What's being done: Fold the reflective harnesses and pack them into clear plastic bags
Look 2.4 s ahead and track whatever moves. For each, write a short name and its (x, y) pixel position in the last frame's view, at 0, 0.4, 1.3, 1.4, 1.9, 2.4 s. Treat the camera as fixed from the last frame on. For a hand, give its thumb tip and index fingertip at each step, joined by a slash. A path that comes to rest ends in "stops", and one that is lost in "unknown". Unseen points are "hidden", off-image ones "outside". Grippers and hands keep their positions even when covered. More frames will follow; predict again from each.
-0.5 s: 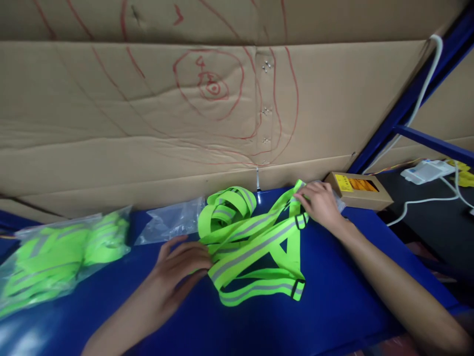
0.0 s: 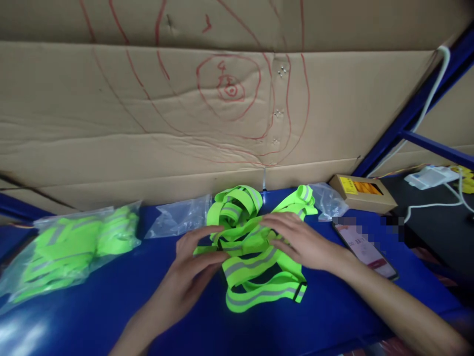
neon green reflective harness: (263, 252) (264, 250) (270, 248) (270, 248) (276, 242) (228, 240)
left hand: (215, 258)/(229, 257) (225, 252)/(228, 246) (246, 274)/(251, 258) (246, 275)/(251, 262) (229, 256)/(230, 235) (92, 224)/(106, 211)
right hand: (273, 243)/(259, 226) (262, 300)/(255, 241) (259, 277)/(260, 243) (259, 279)/(260, 245) (294, 229)/(290, 216) unknown

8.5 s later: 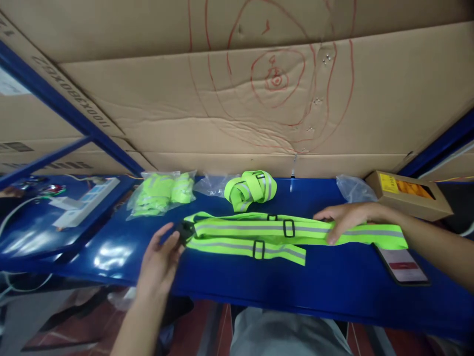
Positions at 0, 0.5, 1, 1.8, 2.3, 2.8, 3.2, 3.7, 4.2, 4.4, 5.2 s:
neon green reflective harness: (281, 232) (254, 231) (275, 224) (274, 218) (274, 220) (270, 232) (280, 283) (262, 274) (274, 270) (284, 268) (281, 235)
left hand: (183, 229)/(174, 225) (196, 258)/(187, 254) (238, 275)/(230, 254) (236, 270)/(244, 249) (242, 275)/(251, 253) (237, 276)/(251, 268) (228, 262)/(234, 249) (220, 229)/(221, 230) (223, 232)/(218, 240) (222, 236)/(218, 241) (224, 255)/(211, 254)
right hand: (332, 244)/(317, 233) (258, 229)/(253, 205) (240, 282)/(241, 240) (276, 262)/(254, 234) (280, 260)/(255, 239) (273, 315)/(269, 228) (274, 242)/(253, 270) (249, 329)/(242, 286) (265, 300)/(263, 288) (287, 298)/(280, 287) (301, 230)/(299, 222)

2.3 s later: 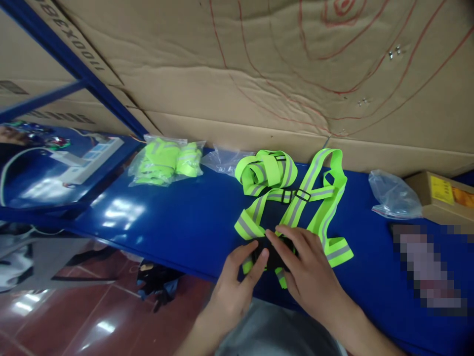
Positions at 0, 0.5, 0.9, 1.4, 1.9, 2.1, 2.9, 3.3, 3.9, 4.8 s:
neon green reflective harness: (295, 216) (295, 234) (307, 308) (277, 280) (288, 272) (300, 272) (297, 230) (287, 220) (282, 222) (277, 221)
left hand: (249, 270)/(265, 252) (249, 283)/(268, 277) (241, 268)/(251, 253) (231, 220)/(231, 219) (233, 221)/(226, 227) (232, 225)/(225, 228) (231, 244)/(216, 239) (223, 257)/(222, 241) (247, 258)/(254, 232) (246, 265)/(251, 238)
right hand: (295, 261)/(269, 233) (293, 343)/(299, 233) (307, 257)/(266, 273) (258, 344)/(249, 285) (274, 305)/(271, 285) (299, 306)/(290, 288) (321, 229)/(316, 218) (303, 226)/(292, 201) (356, 196)/(330, 183) (312, 217)/(289, 207)

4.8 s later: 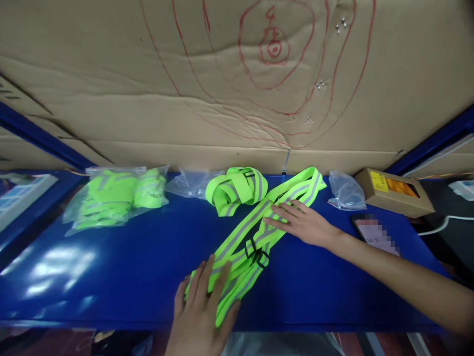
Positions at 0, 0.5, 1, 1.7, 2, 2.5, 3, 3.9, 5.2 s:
neon green reflective harness: (256, 237) (258, 231) (259, 238) (266, 241) (269, 244) (279, 245) (278, 258) (277, 257) (276, 271)
left hand: (230, 295)/(230, 264) (237, 295)/(232, 264) (223, 322)/(229, 287) (217, 345)/(238, 327) (231, 355)/(249, 340) (252, 318)/(256, 307) (263, 348)/(266, 328) (267, 321)/(264, 305) (270, 331)/(275, 307)
right hand: (289, 225)/(265, 221) (272, 241)/(260, 210) (248, 317)/(239, 277) outside/(252, 321) (291, 341)/(263, 321) (289, 325)/(281, 307) (295, 340)/(286, 321) (292, 317)/(289, 298) (296, 354)/(284, 305)

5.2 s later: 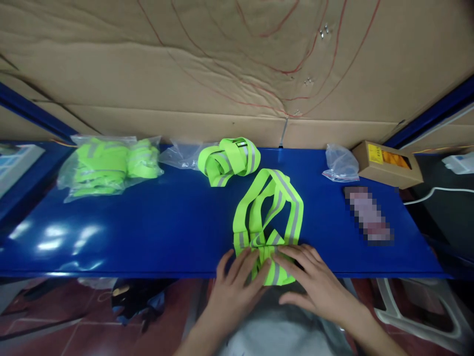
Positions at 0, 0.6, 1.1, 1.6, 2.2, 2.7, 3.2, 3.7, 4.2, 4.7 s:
neon green reflective harness: (268, 232) (264, 239) (269, 240) (271, 235) (267, 242) (269, 230) (269, 227) (273, 243) (272, 250) (280, 236)
left hand: (261, 278)/(266, 260) (259, 277)/(272, 270) (280, 287)/(289, 269) (279, 273)/(278, 255) (253, 293)/(244, 255) (248, 255)/(250, 239) (252, 247)/(253, 232) (259, 251)/(254, 241) (265, 283)/(261, 243) (269, 229)/(264, 215)
right hand: (282, 293)/(274, 258) (277, 233)/(270, 223) (295, 239)/(280, 227) (290, 272)/(277, 251) (290, 277)/(279, 265) (283, 248)/(277, 236) (282, 251)/(278, 236) (288, 248)/(283, 237) (289, 292)/(283, 255) (293, 229)/(288, 224)

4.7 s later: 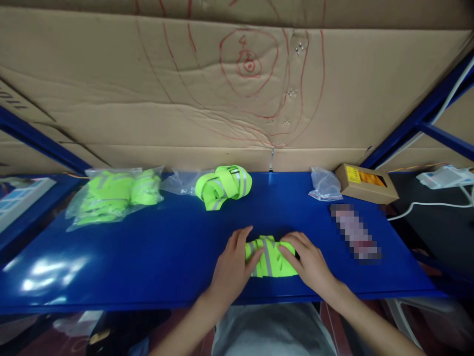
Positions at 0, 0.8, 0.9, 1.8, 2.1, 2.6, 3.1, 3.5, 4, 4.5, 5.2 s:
neon green reflective harness: (271, 257) (274, 253) (271, 245) (263, 226) (265, 230) (263, 223) (256, 217) (248, 209) (256, 216) stops
clear plastic bag: (325, 184) (325, 184) (325, 184) (324, 182) (291, 190) (278, 198) (281, 199) (274, 200) (276, 197) (283, 193) (284, 198)
left hand: (260, 250)/(255, 236) (276, 264)/(270, 244) (275, 258)/(271, 235) (270, 224)/(265, 220) (270, 227)/(267, 217) (269, 222)/(264, 216) (263, 216)/(257, 208) (252, 204)/(252, 201) (261, 211)/(258, 209) (262, 212)/(258, 212) (260, 211)/(257, 212)
right hand: (282, 249)/(279, 245) (272, 263)/(274, 246) (269, 256)/(272, 237) (322, 192)/(319, 186) (285, 197)/(286, 195) (281, 203)/(277, 206) (278, 213)/(273, 214) (274, 210)/(281, 205) (286, 204)/(283, 206) (279, 210)/(279, 211) (277, 215)/(276, 215)

